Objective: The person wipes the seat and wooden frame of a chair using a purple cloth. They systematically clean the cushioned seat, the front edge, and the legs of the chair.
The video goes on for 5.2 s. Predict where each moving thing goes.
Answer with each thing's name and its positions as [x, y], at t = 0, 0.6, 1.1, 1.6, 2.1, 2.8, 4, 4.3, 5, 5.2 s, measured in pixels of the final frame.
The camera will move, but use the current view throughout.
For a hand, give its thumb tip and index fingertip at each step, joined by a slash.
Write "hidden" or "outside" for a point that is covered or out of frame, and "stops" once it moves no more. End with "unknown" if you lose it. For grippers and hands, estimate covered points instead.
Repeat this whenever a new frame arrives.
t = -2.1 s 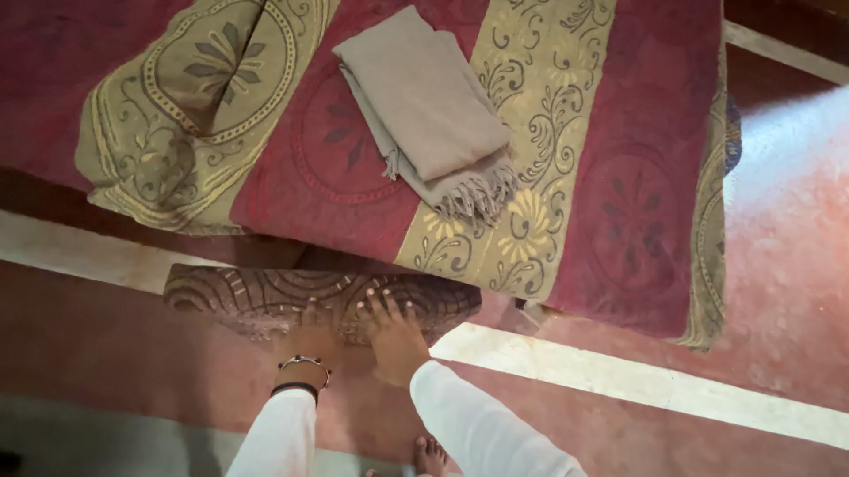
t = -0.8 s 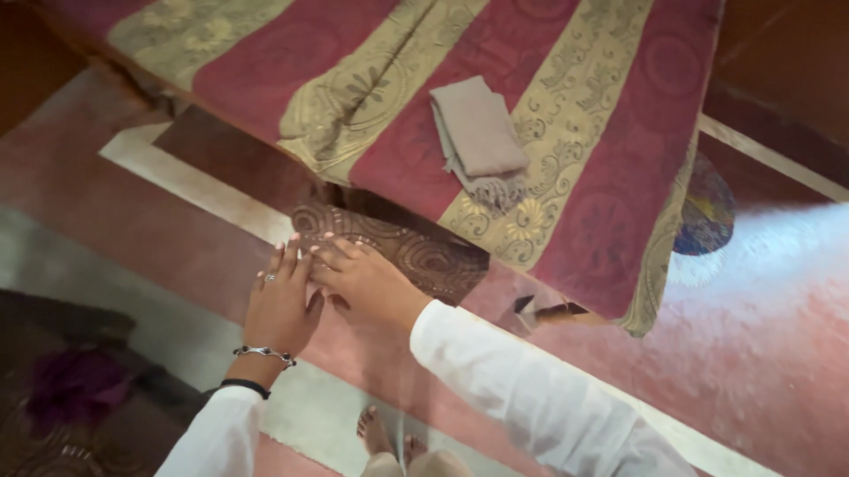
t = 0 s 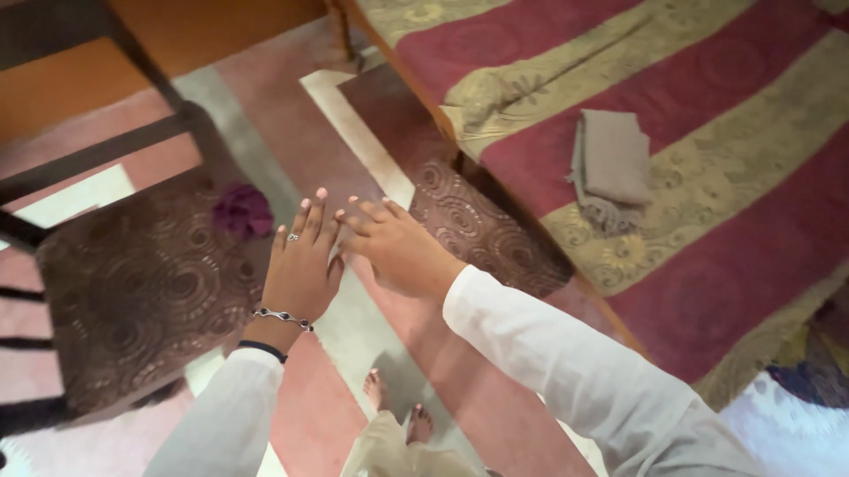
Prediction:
left hand: [338, 259]/[336, 213] [209, 310]/[201, 278] [84, 371]/[80, 329] [65, 389]/[63, 350] [147, 360]/[143, 343] [202, 370]/[210, 368] [216, 334]/[211, 332] [211, 325]/[195, 304] [200, 303]/[193, 284] [202, 301]/[193, 284]
right hand: [371, 257]/[346, 244] [243, 329]/[214, 315] [117, 381]/[86, 371] [73, 392]/[45, 386] [174, 362]/[165, 354] [258, 343]/[266, 345] [225, 321]/[235, 315] [205, 320]/[203, 294] [203, 293]/[211, 284] [204, 293]/[212, 287]

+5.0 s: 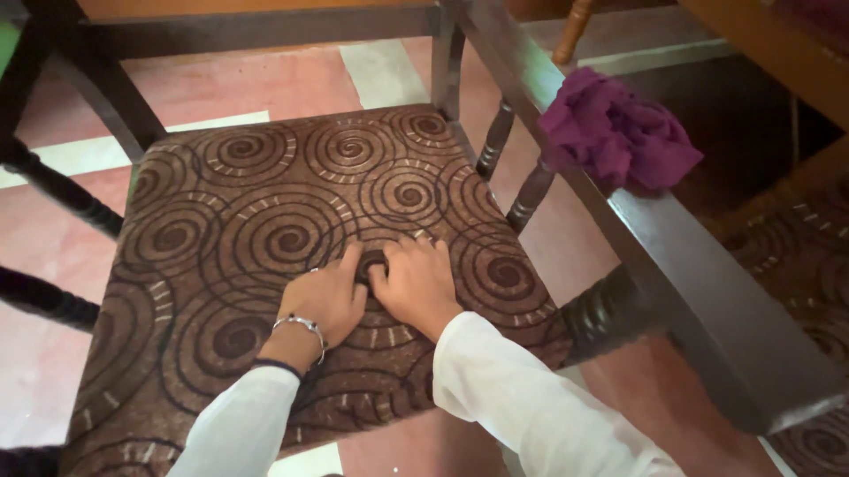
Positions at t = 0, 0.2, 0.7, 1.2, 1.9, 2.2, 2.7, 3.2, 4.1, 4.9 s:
purple cloth: [617, 133] [617, 133] [617, 133] [617, 133] [617, 133] [617, 133] [597, 141] [496, 189] [403, 266] [368, 230]
left hand: [360, 286]/[355, 244] [363, 282]/[352, 246] [351, 287]/[352, 264] [345, 286]/[346, 273] [421, 224]/[404, 164] [543, 184]/[547, 114] [592, 190]/[595, 160] [440, 142]/[446, 132] [359, 192]/[369, 197] [265, 161]/[295, 181]
right hand: [375, 266]/[388, 255] [375, 267]/[387, 260] [375, 272]/[375, 257] [376, 274]/[365, 266] [438, 251]/[418, 194] [579, 218]/[566, 161] [623, 219]/[638, 156] [597, 202]/[580, 163] [399, 223]/[388, 176] [468, 124]/[428, 143]

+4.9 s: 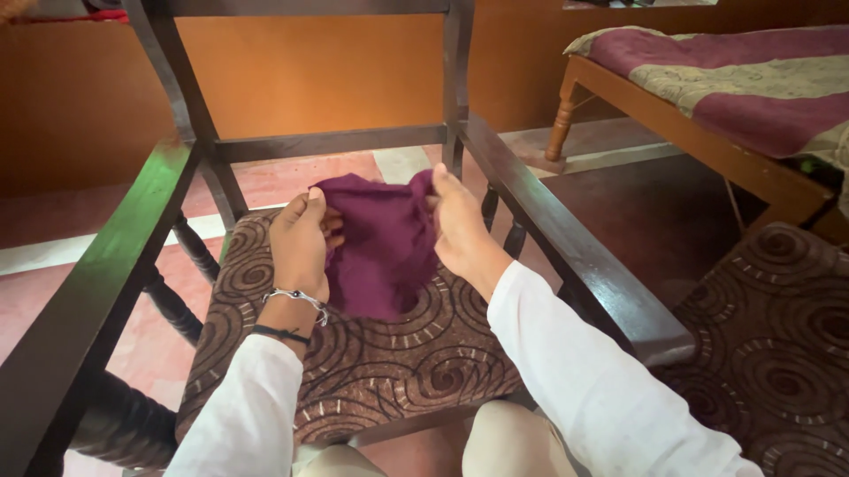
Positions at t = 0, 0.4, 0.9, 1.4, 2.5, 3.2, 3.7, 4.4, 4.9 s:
purple cloth: [378, 242] [393, 262] [381, 227] [389, 264] [394, 285] [341, 357] [365, 337] [357, 377] [487, 302]
left hand: [320, 191]/[335, 203] [337, 226]/[333, 226] [321, 177]/[316, 158] [353, 276]/[347, 257] [340, 340]/[330, 312] [292, 319]/[290, 296] [322, 333]/[323, 311] [323, 335]/[323, 313] [337, 325]/[325, 302]
right hand: [439, 171]/[416, 184] [418, 175]/[421, 183] [423, 145]/[419, 126] [425, 237]/[424, 223] [424, 286]/[405, 272] [386, 348]/[348, 345] [372, 362]/[365, 338] [369, 391]/[358, 371] [479, 317]/[465, 291]

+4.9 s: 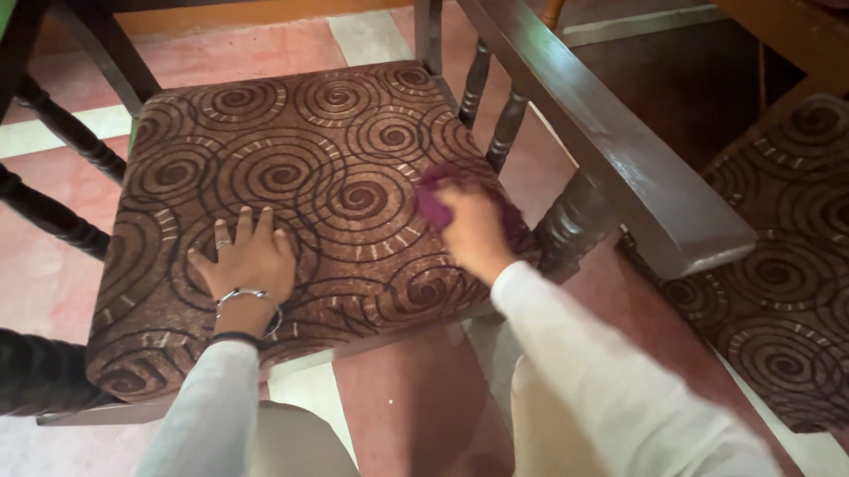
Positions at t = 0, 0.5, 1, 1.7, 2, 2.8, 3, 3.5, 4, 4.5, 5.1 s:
purple cloth: [458, 201] [482, 178] [433, 192] [414, 194] [404, 174] [379, 188] [384, 188] [352, 196] [346, 210] [140, 215] [229, 207]
left hand: [281, 235]/[266, 208] [308, 229]/[299, 204] [308, 225]/[297, 201] [308, 231]/[296, 204] [307, 232]/[291, 200] [303, 233]/[286, 206] [302, 235]/[285, 207] [321, 240]/[272, 191] [325, 260]/[367, 208] [199, 292]/[231, 249] [274, 265]/[294, 224]
right hand: [449, 219]/[432, 188] [474, 191]/[478, 163] [433, 183]/[434, 156] [429, 190]/[422, 158] [377, 206]/[364, 188] [409, 166]/[401, 154] [413, 162]/[401, 165] [376, 164]/[348, 166] [401, 147]/[352, 171] [380, 143]/[335, 167] [354, 180]/[333, 178]

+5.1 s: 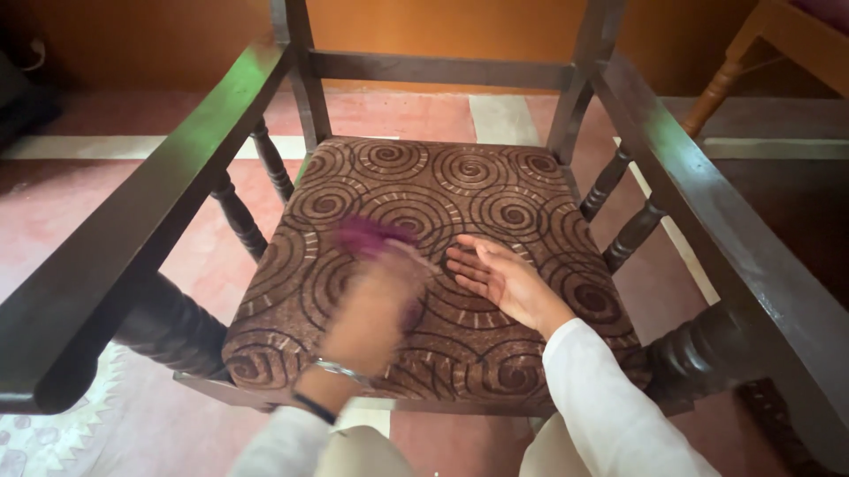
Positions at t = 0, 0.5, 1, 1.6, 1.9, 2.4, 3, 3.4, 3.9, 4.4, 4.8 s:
purple cloth: [374, 248] [270, 242] [302, 246] [407, 286] [271, 260] [288, 275] [447, 294] [610, 270] [565, 224] [422, 238] [545, 194]
left hand: [395, 308]/[422, 275] [293, 269]/[290, 248] [298, 273]/[297, 272] [373, 343]/[402, 320] [305, 320]/[306, 270] [279, 341]/[294, 310] [431, 276]/[412, 226] [428, 272]/[411, 232] [427, 265]/[415, 233] [424, 265]/[410, 236] [427, 265]/[414, 229]
right hand: [482, 248]/[460, 240] [481, 256]/[460, 245] [483, 254]/[463, 241] [427, 305]/[429, 266] [422, 303]/[431, 263] [458, 298]/[449, 279] [473, 343]/[443, 313] [587, 284]/[592, 241] [579, 250]/[565, 228] [449, 271]/[421, 249] [513, 225]/[511, 202]

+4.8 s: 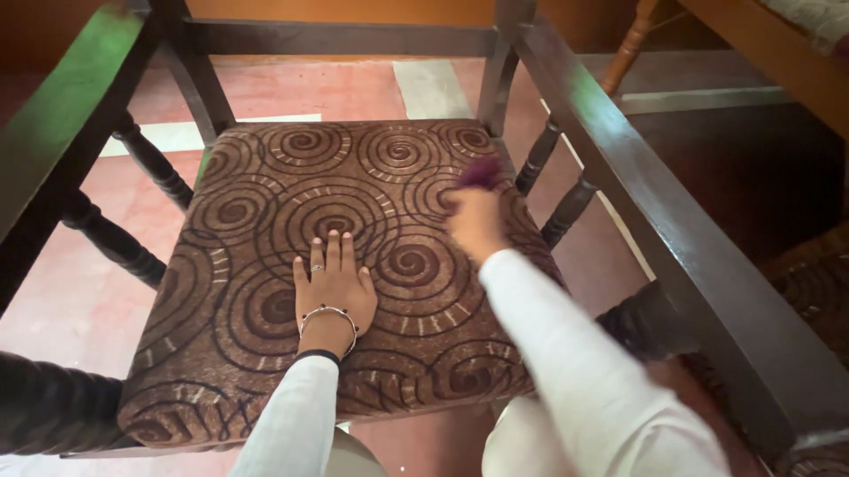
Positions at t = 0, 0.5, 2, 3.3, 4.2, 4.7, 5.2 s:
purple cloth: [478, 179] [353, 233] [375, 195] [349, 191] [247, 179] [341, 139] [279, 158]
left hand: [362, 270]/[343, 231] [368, 271]/[363, 237] [382, 233]/[394, 217] [344, 183]/[347, 153] [187, 146]/[152, 149] [193, 175]/[193, 179] [243, 154]/[219, 146]
right hand: [448, 214]/[444, 190] [385, 210]/[357, 204] [371, 231]/[383, 198] [345, 221]/[345, 156] [258, 190]/[251, 182] [331, 154]/[316, 135] [299, 162]/[284, 155]

